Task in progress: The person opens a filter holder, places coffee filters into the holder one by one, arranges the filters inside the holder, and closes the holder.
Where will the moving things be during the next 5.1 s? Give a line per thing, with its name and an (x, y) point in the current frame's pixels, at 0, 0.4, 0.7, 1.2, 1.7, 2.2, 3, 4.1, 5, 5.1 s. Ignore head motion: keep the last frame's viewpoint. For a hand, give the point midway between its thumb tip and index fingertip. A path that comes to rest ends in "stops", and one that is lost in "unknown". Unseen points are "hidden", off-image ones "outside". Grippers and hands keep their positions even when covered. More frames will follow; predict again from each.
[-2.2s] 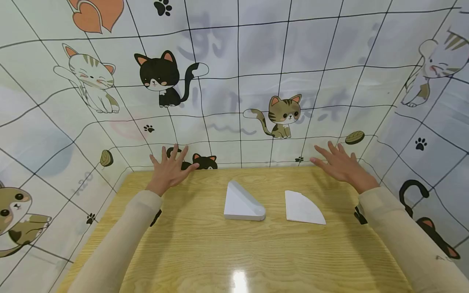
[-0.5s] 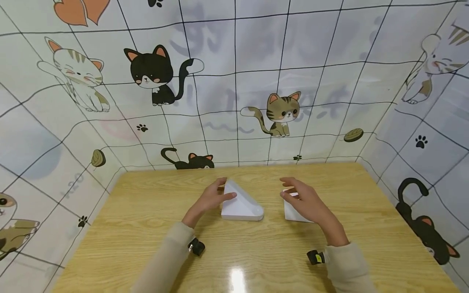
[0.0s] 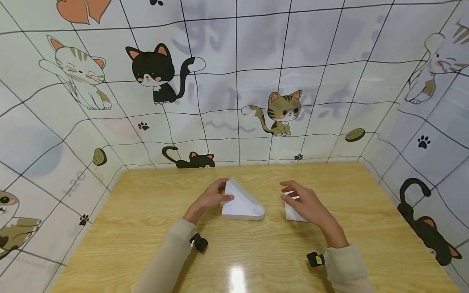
left hand: (234, 188) (234, 187) (234, 186) (232, 185) (230, 186) (232, 193) (236, 203) stops

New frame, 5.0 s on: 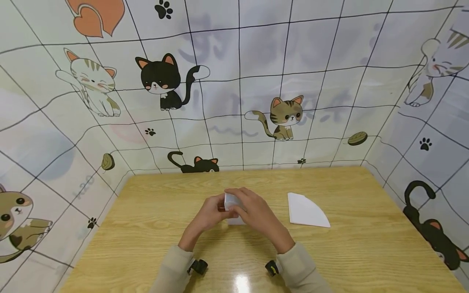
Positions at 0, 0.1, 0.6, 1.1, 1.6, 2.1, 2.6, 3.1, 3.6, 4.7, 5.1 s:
right hand: (230, 199) (230, 200) (230, 201) (230, 201) (230, 201) (231, 200) (233, 199) (234, 199) (234, 199) (239, 196) (240, 196)

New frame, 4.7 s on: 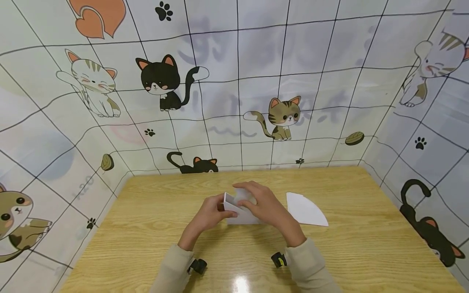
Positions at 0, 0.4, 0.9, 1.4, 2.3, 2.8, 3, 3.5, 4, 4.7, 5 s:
right hand: (238, 195) (239, 195) (244, 193) (244, 193) (246, 192) (247, 193) (247, 192) stops

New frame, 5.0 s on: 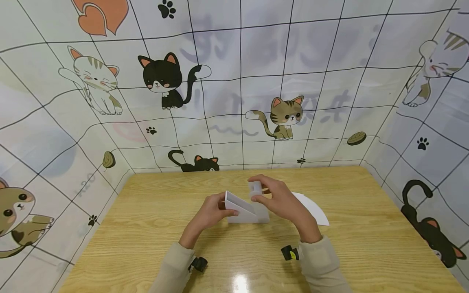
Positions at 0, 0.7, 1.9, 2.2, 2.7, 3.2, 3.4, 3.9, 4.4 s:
right hand: (252, 190) (254, 190) (257, 189) (257, 189) (258, 189) (258, 190) (258, 190) stops

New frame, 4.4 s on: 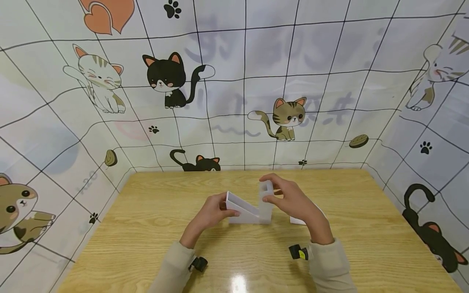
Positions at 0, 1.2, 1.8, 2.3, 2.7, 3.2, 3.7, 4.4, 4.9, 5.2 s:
right hand: (264, 190) (267, 191) (268, 190) (269, 190) (270, 191) (272, 191) (274, 191) (278, 192) (283, 192) (285, 193)

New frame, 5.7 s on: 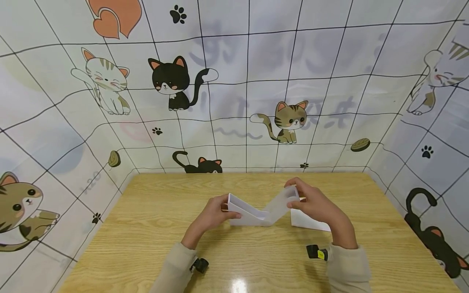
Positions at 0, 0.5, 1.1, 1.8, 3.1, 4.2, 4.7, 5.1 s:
white paper coffee filter: (305, 218) (305, 218) (305, 218) (305, 218) (309, 216) (313, 214) (318, 213) (323, 211)
right hand: (288, 196) (291, 197) (295, 200) (296, 202) (323, 212) (328, 214) (335, 210) (339, 208)

